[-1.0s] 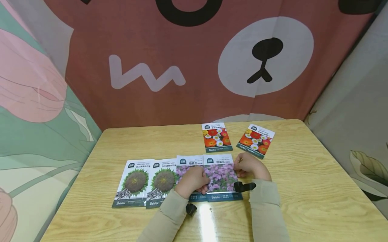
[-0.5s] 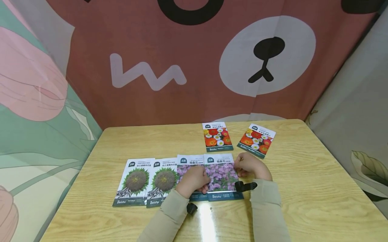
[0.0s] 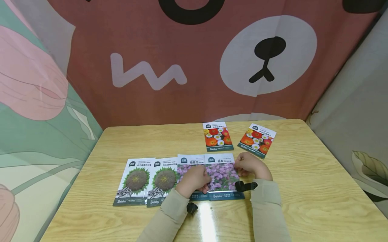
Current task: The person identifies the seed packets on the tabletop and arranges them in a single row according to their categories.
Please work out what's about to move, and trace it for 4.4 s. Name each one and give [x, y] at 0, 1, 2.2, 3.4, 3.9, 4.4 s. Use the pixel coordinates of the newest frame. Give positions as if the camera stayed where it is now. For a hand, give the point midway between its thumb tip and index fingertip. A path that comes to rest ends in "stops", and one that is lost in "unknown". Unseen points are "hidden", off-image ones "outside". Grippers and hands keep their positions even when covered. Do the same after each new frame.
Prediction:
red and orange poppy seed packet: [218, 136] [218, 136] [217, 136] [219, 136] [229, 141] [243, 152]
left hand: [211, 182] [208, 151] [209, 143] [209, 144] [217, 150] [230, 161]
right hand: [237, 166] [239, 150] [233, 144] [239, 145] [246, 143] [257, 145]

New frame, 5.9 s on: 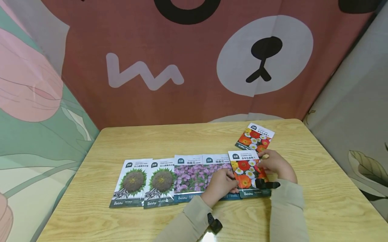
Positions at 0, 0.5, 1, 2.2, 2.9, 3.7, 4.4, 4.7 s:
left hand: [239, 181] [240, 181] [240, 181] [240, 175] [234, 148] [235, 142] [239, 143] [240, 144]
right hand: [260, 161] [261, 161] [260, 162] [261, 157] [268, 147] [277, 137] [274, 134] [272, 132]

